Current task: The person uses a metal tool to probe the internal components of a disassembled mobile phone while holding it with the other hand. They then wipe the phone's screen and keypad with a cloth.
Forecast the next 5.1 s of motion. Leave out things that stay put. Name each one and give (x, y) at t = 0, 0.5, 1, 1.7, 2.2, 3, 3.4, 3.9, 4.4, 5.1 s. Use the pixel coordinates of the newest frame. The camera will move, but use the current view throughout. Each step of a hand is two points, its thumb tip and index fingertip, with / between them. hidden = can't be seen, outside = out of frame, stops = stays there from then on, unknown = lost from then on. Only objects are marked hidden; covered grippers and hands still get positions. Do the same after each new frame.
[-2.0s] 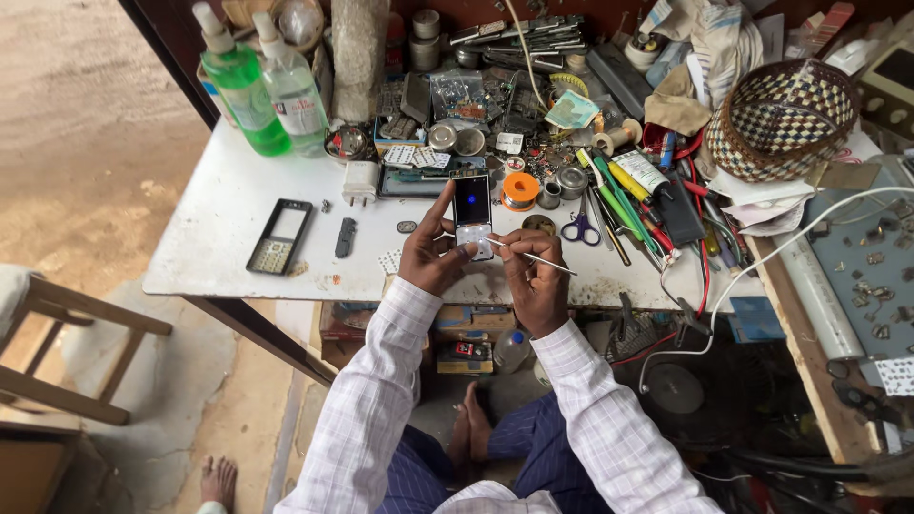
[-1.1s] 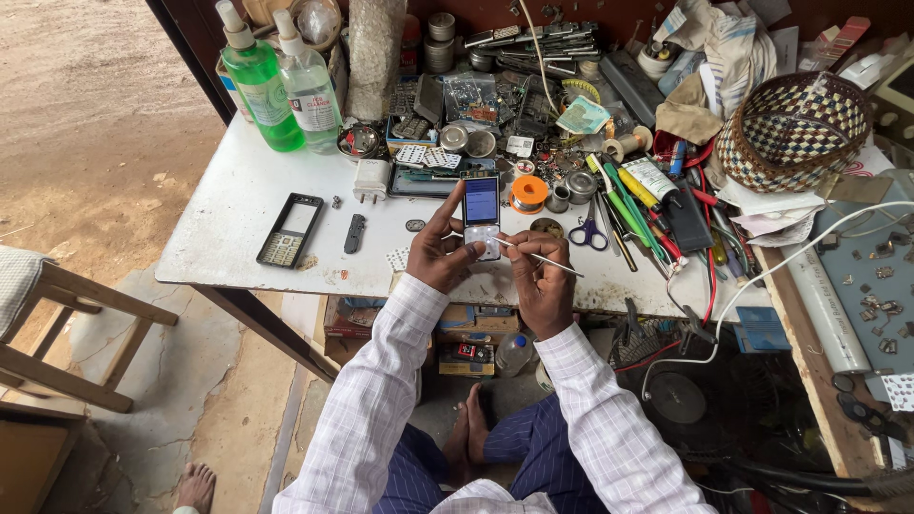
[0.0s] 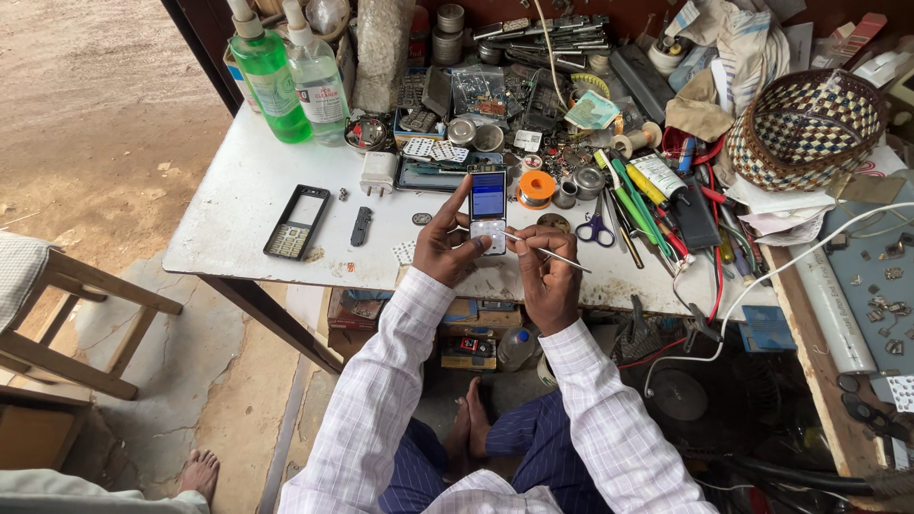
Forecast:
disassembled keypad phone: (488, 211) (495, 216) (501, 223) (505, 224) (506, 227) (494, 227) stops
metal tweezers: (547, 253) (556, 259) (563, 267) (566, 266) (567, 267) (555, 269) stops
left hand: (488, 243)/(465, 178) (495, 249)/(472, 183) (501, 257)/(478, 190) (506, 257)/(482, 192) (506, 261)/(484, 195) (495, 262)/(473, 196) stops
right hand: (519, 245)/(529, 241) (529, 253)/(538, 247) (535, 260)/(545, 256) (538, 260)/(548, 254) (539, 262)/(549, 257) (528, 263)/(537, 258) stops

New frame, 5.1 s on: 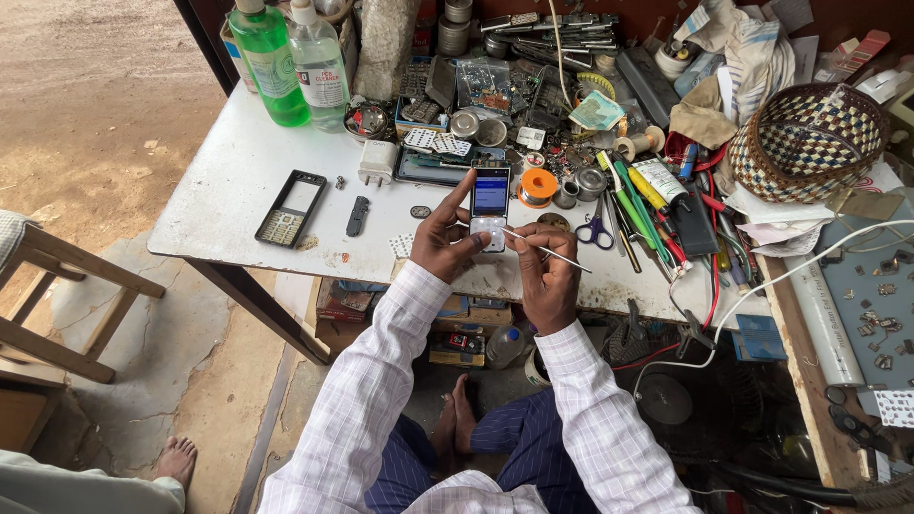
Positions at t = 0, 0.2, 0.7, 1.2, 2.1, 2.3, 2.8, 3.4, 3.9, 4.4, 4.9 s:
metal tweezers: (547, 251) (547, 249) (543, 245) (545, 247) (545, 245) (545, 245) (553, 246) (555, 244) (560, 247) (561, 247) (571, 248)
left hand: (488, 242)/(469, 174) (490, 239)/(470, 172) (490, 238)/(472, 169) (490, 238)/(471, 170) (491, 237)/(473, 168) (491, 238)/(472, 169) (492, 237)/(473, 168) (493, 237)/(475, 167) (496, 238)/(477, 168) (496, 239)/(478, 169) (504, 241)/(487, 171)
right hand: (520, 245)/(529, 240) (519, 242)/(529, 237) (516, 238)/(525, 233) (516, 241)/(525, 237) (517, 239)/(525, 235) (519, 240)/(526, 236) (527, 238)/(538, 233) (530, 236)/(542, 231) (536, 238)/(547, 233) (536, 240)/(547, 234) (547, 240)/(557, 235)

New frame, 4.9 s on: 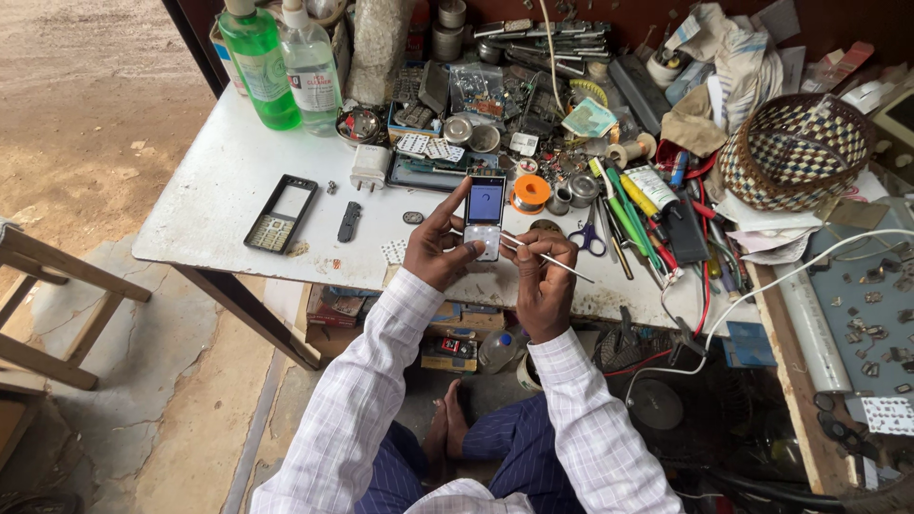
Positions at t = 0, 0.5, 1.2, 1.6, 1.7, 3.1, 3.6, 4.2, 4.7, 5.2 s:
metal tweezers: (547, 258) (554, 259) (556, 262) (555, 261) (555, 261) (554, 264) (554, 264) (554, 263) (581, 254) (589, 261)
right hand: (523, 251)/(533, 246) (530, 251)/(541, 247) (532, 253)/(543, 248) (532, 253)/(543, 247) (532, 253)/(544, 247) (532, 257)/(541, 252) (531, 255)/(542, 250) (540, 258)/(550, 252) (587, 256)/(583, 245) (563, 243)/(573, 218)

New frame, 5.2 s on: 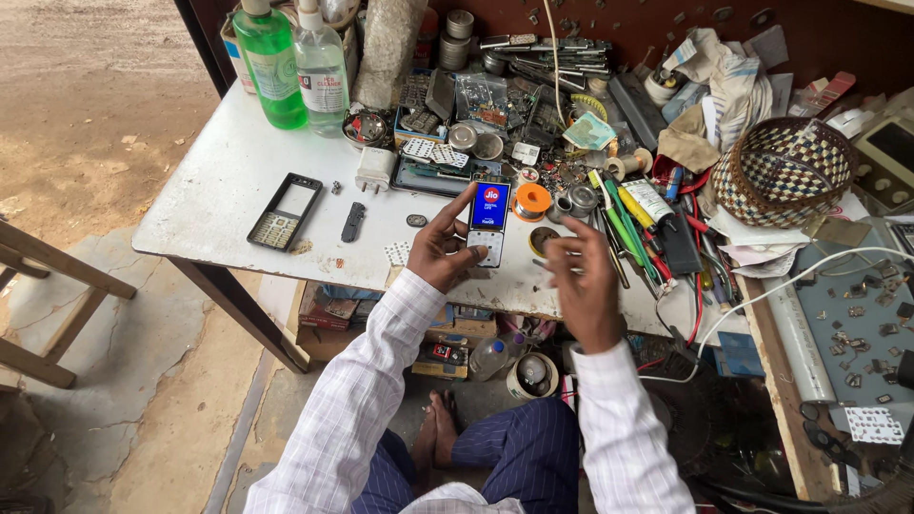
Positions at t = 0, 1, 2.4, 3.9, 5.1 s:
disassembled keypad phone: (488, 224) (493, 225) (492, 219) (474, 208) (476, 212)
metal tweezers: (576, 268) (590, 282) (590, 282) (522, 286) (530, 277)
left hand: (485, 257)/(470, 184) (489, 253)/(471, 186) (492, 242)/(487, 201) (478, 229)/(470, 198) (480, 234)/(472, 201)
right hand: (551, 249)/(563, 225) (507, 243)/(505, 247) (513, 240)/(506, 245) (501, 279)/(516, 273) (505, 275)/(520, 268)

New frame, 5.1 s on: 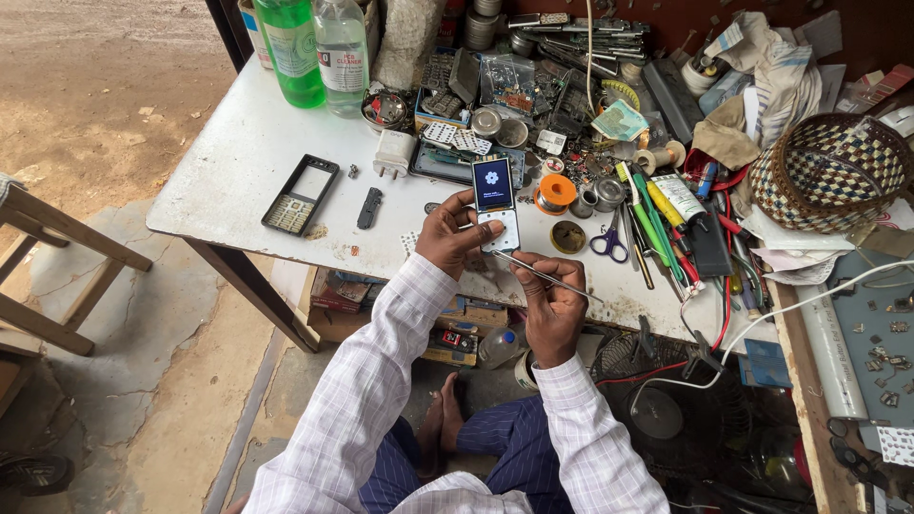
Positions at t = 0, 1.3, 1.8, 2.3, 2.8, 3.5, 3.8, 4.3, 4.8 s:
metal tweezers: (548, 277) (554, 267) (553, 269) (554, 267) (554, 267) (557, 266) (579, 262) (595, 288) (595, 288)
right hand: (522, 273)/(539, 267) (529, 262)/(546, 257) (528, 263)/(546, 260) (529, 262)/(545, 259) (529, 262)/(545, 258) (535, 261)/(548, 254) (572, 263)/(563, 248) (640, 273)/(637, 264) (654, 219)/(661, 210)

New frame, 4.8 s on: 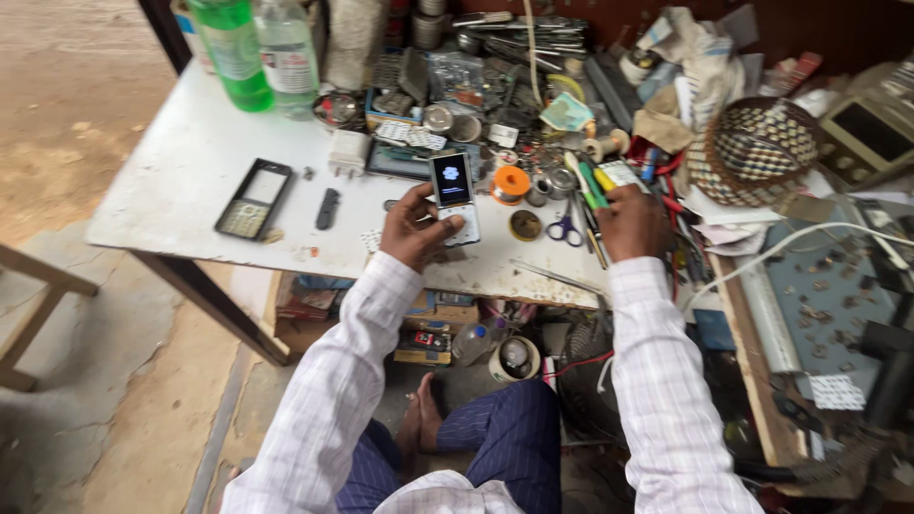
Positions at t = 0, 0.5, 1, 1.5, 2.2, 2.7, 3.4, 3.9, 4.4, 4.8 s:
metal tweezers: (558, 277) (558, 277) (558, 277) (558, 277) (558, 277) (610, 232) (513, 233) (523, 246) (532, 243) (533, 243)
green toothbrush: (596, 191) (501, 257) (498, 259) (622, 188) (600, 191) stops
right hand: (606, 204)/(612, 195) (519, 276)/(514, 261) (512, 275)/(506, 261) (632, 211)/(640, 177) (554, 275)/(557, 248) (575, 241)/(580, 231) (495, 234)/(504, 227) (503, 243)/(508, 237) (511, 241)/(515, 235) (512, 241)/(517, 235)

